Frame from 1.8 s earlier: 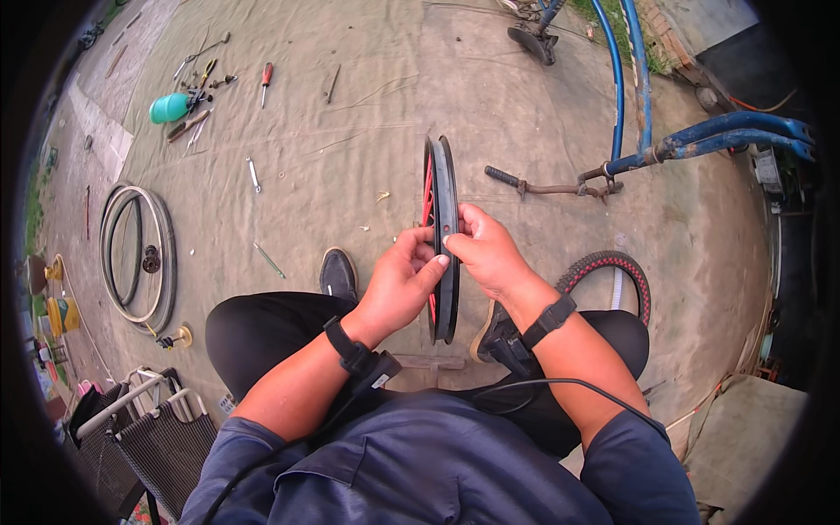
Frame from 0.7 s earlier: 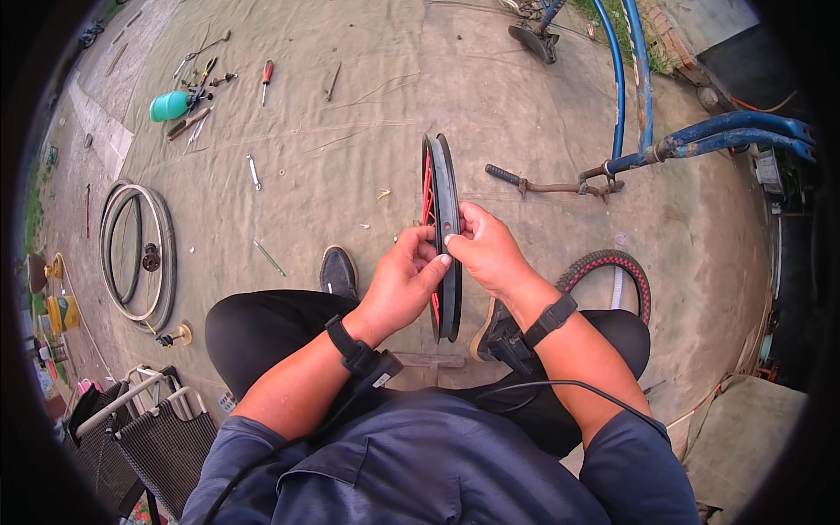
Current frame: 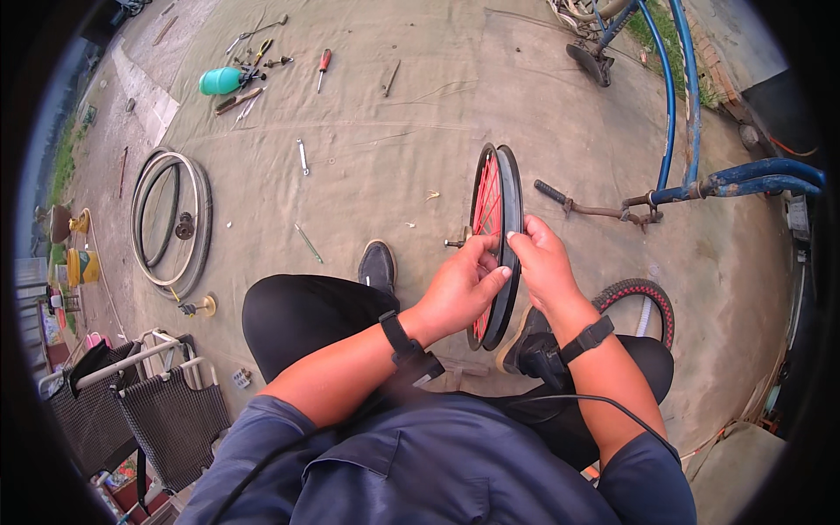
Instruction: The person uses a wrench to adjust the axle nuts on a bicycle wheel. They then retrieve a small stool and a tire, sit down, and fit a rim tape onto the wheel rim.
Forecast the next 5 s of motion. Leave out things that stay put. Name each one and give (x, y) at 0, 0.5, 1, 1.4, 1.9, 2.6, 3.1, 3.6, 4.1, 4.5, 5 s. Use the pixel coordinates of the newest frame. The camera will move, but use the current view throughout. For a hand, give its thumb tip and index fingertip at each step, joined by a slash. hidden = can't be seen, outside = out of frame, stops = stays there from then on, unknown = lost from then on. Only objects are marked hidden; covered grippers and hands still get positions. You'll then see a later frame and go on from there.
black bicycle wheel with red spokes: (493, 245) (493, 242) (492, 243) (492, 242) (493, 241) (503, 241) (508, 244) (505, 242) (515, 243) (516, 243) (478, 232)
black tire with red checkered sidewall: (633, 316) (633, 316) (633, 316) (633, 316) (633, 316) (633, 316) (617, 344) (611, 343) (606, 345) (627, 352) (679, 377)
left hand: (506, 273)/(498, 247) (505, 273)/(500, 246) (505, 273)/(500, 246) (507, 269)/(500, 243) (505, 262)/(502, 247) (470, 232)/(472, 234) (451, 207)/(452, 223) (457, 198)/(453, 213) (461, 203)/(457, 219) (460, 203)/(459, 222) (451, 201)/(459, 213)
right hand: (511, 233)/(501, 225) (510, 233)/(504, 223) (510, 235)/(504, 223) (513, 237)/(502, 221) (514, 231)/(506, 219) (736, 344)/(738, 336) (564, 372)/(575, 368) (553, 351)/(575, 348) (554, 346)/(574, 345) (586, 364)/(600, 365) (672, 398)/(677, 397)

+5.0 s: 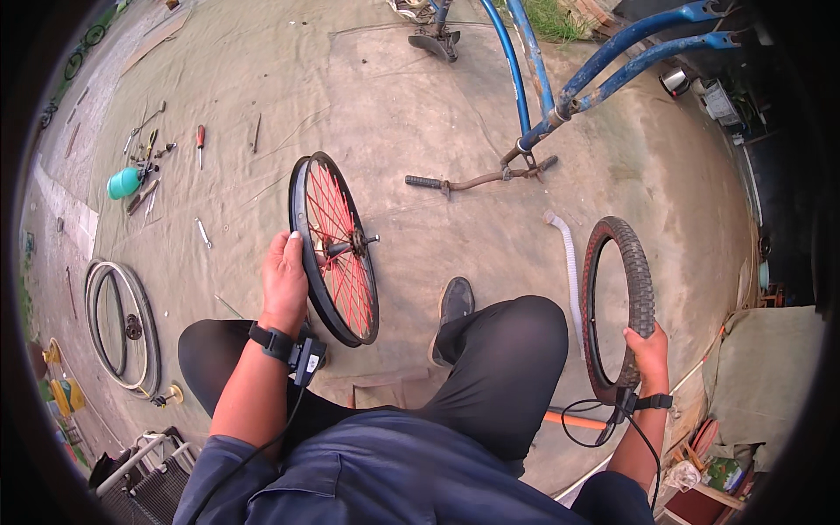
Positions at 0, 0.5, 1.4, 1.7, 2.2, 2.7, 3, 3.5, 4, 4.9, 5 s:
black bicycle wheel with red spokes: (333, 249) (318, 252) (147, 243) (158, 273) (187, 283) (198, 267) stops
black tire with red checkered sidewall: (617, 311) (563, 312) (255, 167) (263, 207) (291, 236) (300, 237) (319, 239) (327, 239) (319, 227) (316, 190) (314, 189)
left hand: (294, 231)/(307, 239) (275, 224)/(289, 226) (110, 254)/(121, 249) (139, 315)/(144, 306) (186, 344)/(194, 344) (205, 366)/(222, 361) (237, 326)/(252, 329) (247, 282)/(259, 289) (235, 218)/(243, 227) (275, 146)/(270, 164) (276, 146)/(271, 164)
right hand: (627, 332)/(633, 328) (646, 359)/(652, 325) (276, 178)/(283, 157) (315, 253)/(312, 225) (363, 314)/(352, 291) (350, 328)/(340, 303) (344, 334)/(336, 309) (328, 336)/(337, 313) (320, 263)/(323, 208) (514, 441)/(517, 436) (510, 440)/(514, 435)

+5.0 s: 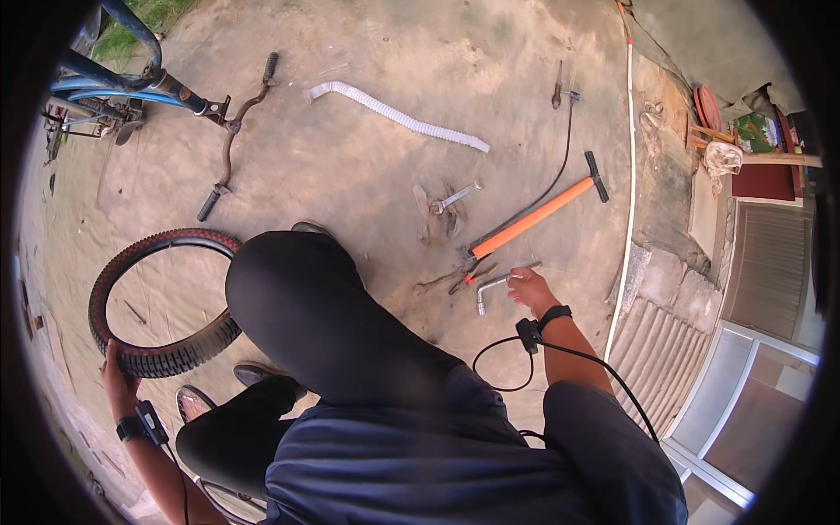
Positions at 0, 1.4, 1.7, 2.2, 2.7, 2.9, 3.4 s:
right hand: (507, 282)/(509, 273) (482, 261)/(481, 258) (463, 242)/(463, 236) (381, 115)/(385, 104) (348, 87)/(351, 76) (348, 84)/(350, 77) (344, 84)/(346, 81)

